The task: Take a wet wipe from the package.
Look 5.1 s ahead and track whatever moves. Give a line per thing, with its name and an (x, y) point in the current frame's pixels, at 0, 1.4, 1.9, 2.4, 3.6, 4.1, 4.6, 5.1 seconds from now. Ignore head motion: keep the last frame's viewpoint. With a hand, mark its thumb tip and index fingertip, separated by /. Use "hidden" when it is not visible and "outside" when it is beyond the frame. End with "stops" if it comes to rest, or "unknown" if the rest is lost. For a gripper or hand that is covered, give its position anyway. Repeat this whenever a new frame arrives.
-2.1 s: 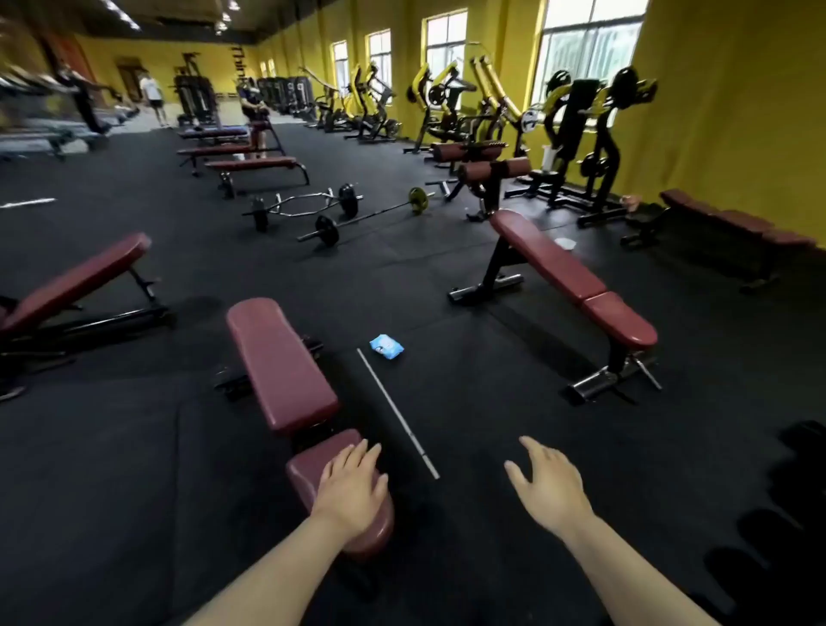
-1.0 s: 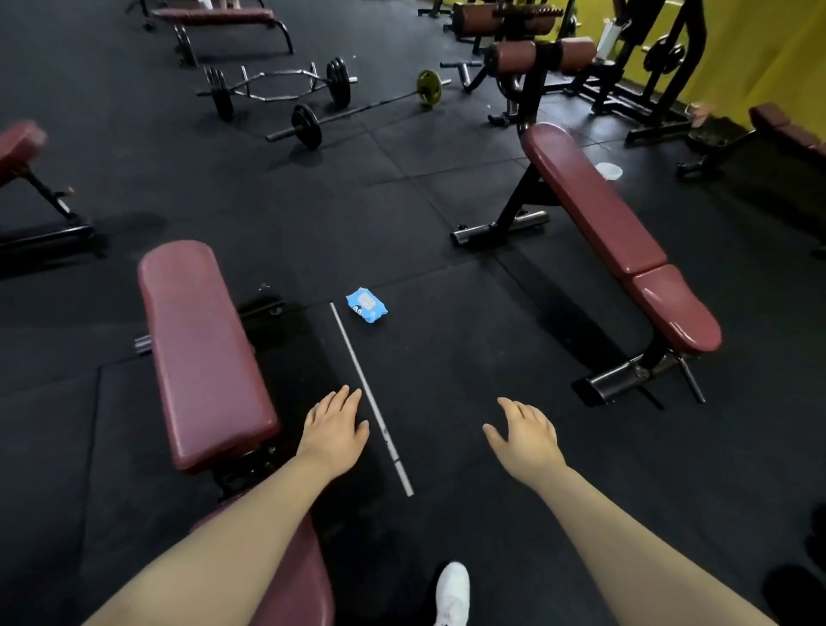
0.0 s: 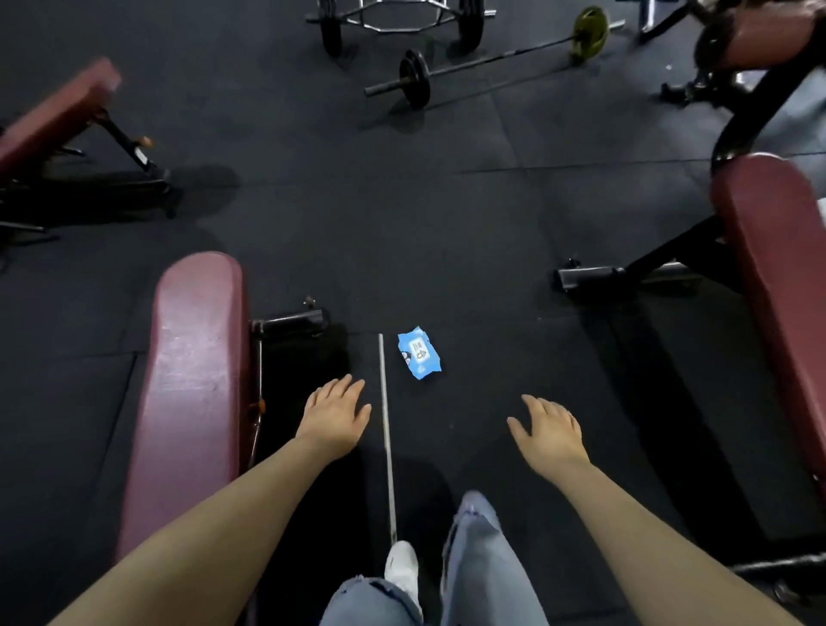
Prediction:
blue wet wipe package: (418, 352) (416, 350) (417, 355) (405, 314) (396, 288) stops
left hand: (367, 400)/(359, 375) (403, 350)/(397, 344) (398, 344)/(395, 338) (402, 299)/(399, 310) (391, 276)/(390, 282) stops
right hand: (513, 414)/(528, 393) (421, 351)/(422, 337) (412, 352)/(417, 336) (404, 297)/(411, 292) (407, 273)/(410, 273) (403, 281)/(402, 284) stops

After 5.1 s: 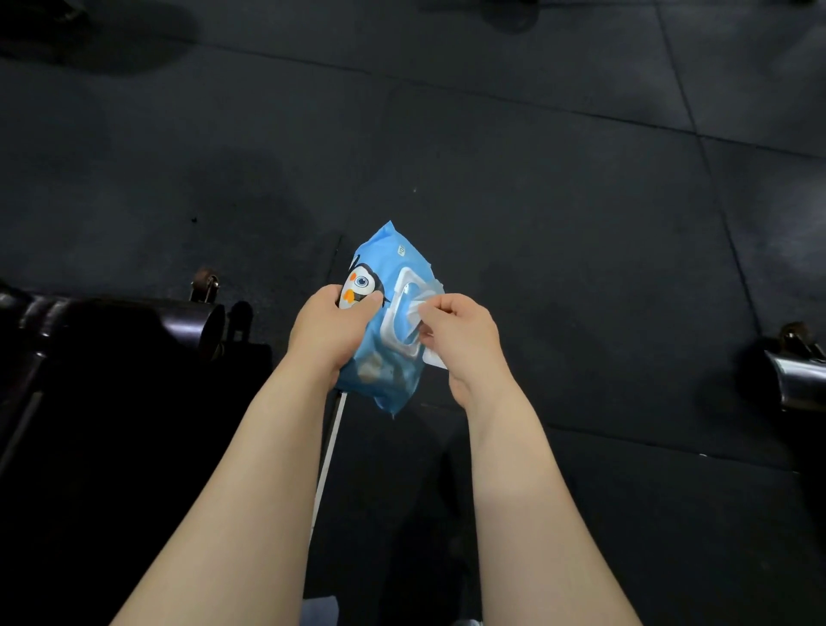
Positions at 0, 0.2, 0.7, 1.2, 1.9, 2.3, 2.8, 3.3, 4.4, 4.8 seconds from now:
blue wet wipe package: (387, 318) (394, 312) (392, 307) (390, 300) (389, 295) (393, 299) (391, 302) (397, 298) (384, 431) (384, 431)
white wet wipe: (417, 310) (425, 307) (423, 298) (442, 293) (468, 347) (457, 344) (455, 343) (454, 317) (452, 353) (511, 341)
left hand: (376, 290)/(366, 299) (382, 285)/(374, 296) (351, 263)/(348, 304) (342, 267)/(343, 305) (347, 261)/(365, 279) (355, 261)/(373, 283) (408, 303)/(365, 294) (407, 312)/(374, 287) (390, 313)/(366, 275) (460, 210)/(489, 294)
right hand: (428, 314)/(419, 314) (435, 304)/(429, 299) (434, 291)/(425, 284) (476, 288)/(469, 277) (492, 279)/(461, 325) (462, 295)/(460, 312) (456, 286)/(443, 292) (470, 254)/(422, 295) (475, 327)/(485, 285) (544, 267)/(527, 181)

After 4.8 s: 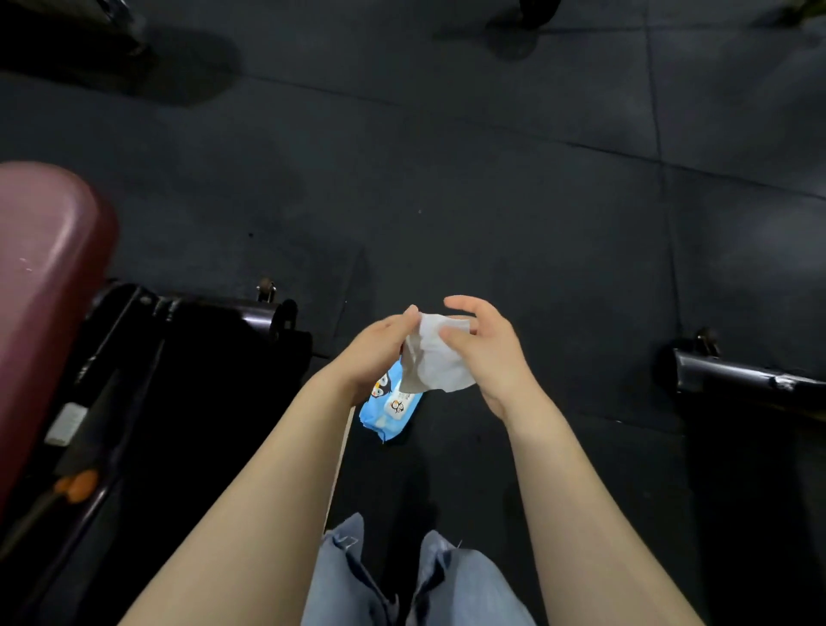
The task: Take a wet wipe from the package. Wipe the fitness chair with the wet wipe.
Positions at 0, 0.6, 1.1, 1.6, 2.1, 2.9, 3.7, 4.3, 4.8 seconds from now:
white wet wipe: (438, 352) (448, 279) outside outside outside outside outside outside outside
left hand: (422, 308)/(435, 332) (353, 290)/(369, 249) outside outside outside outside outside outside outside
right hand: (447, 330)/(445, 298) (543, 226)/(500, 196) outside outside outside outside outside outside outside

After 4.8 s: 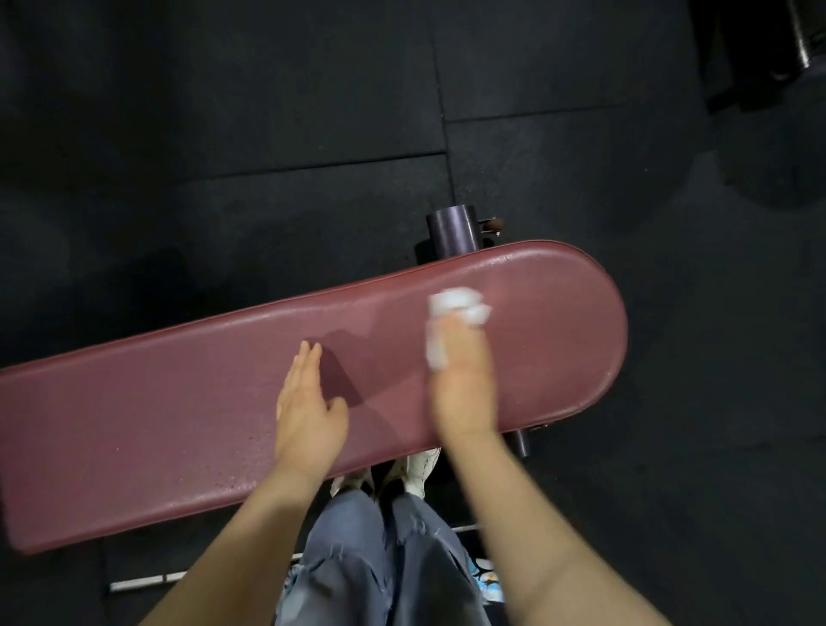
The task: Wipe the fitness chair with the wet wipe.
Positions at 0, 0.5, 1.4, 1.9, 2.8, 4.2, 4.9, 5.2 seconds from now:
white wet wipe: (456, 316) (599, 341) (248, 437) (532, 333) (474, 361) (589, 407) (326, 442) (353, 426)
left hand: (330, 399)/(315, 342) (281, 441)/(261, 384) (239, 494)/(227, 436) (318, 482)/(305, 426) (335, 504)/(320, 448) (329, 510)/(314, 456) (286, 534)/(266, 481) (291, 529)/(272, 475)
right hand: (445, 356)/(445, 327) (523, 323)/(541, 299) (287, 431)/(271, 408) (515, 345)/(508, 352) (458, 394)/(454, 379) (587, 420)/(599, 387) (354, 487)/(322, 475) (378, 483)/(347, 468)

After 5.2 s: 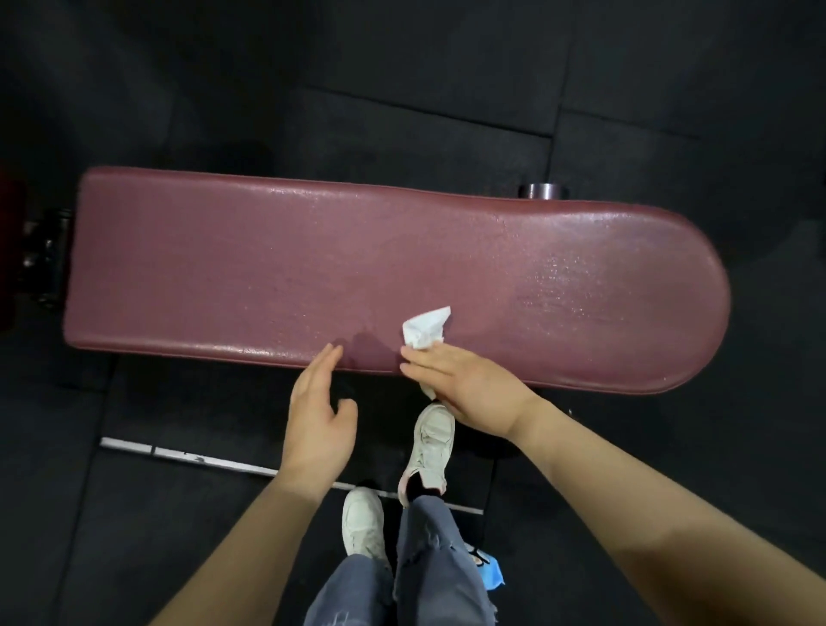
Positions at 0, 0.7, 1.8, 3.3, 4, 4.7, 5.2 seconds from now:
white wet wipe: (426, 330) (430, 187) (468, 276) (577, 231) (625, 311) (684, 374) (710, 270)
left hand: (342, 401)/(340, 343) (357, 351)/(362, 294) (411, 325)/(424, 270) (484, 328)/(508, 273) (509, 321)/(533, 267) (521, 327)/(546, 267) (520, 332)/(545, 270)
right hand: (433, 394)/(407, 368) (448, 191)/(453, 196) (492, 299)/(486, 287) (592, 243)/(598, 238) (640, 326)/(643, 330) (696, 390)/(690, 397) (728, 273)/(727, 278)

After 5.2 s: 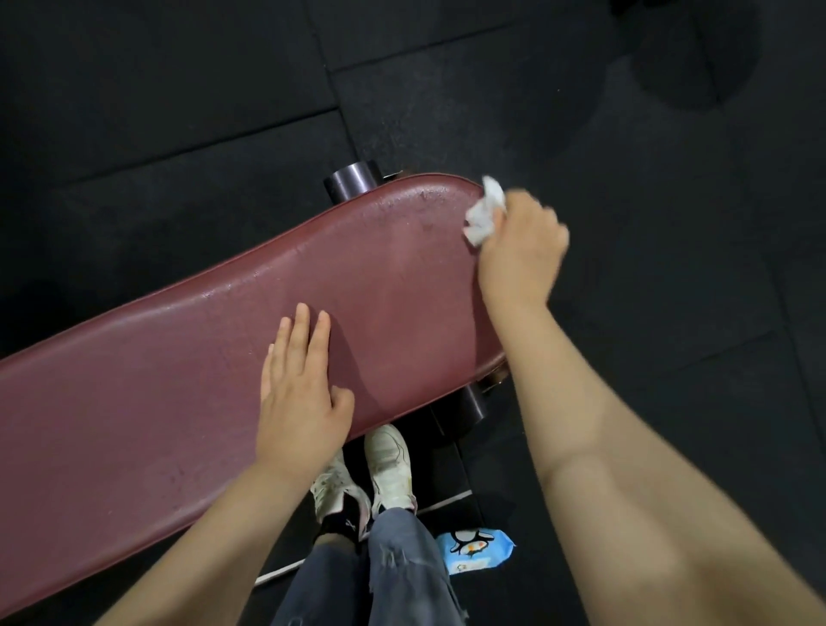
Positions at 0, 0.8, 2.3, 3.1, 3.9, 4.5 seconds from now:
white wet wipe: (484, 213) (370, 171) outside outside outside outside
left hand: (332, 386)/(317, 311) (331, 382)/(317, 306) outside outside outside outside
right hand: (499, 210)/(504, 212) (383, 165)/(395, 171) outside outside outside outside

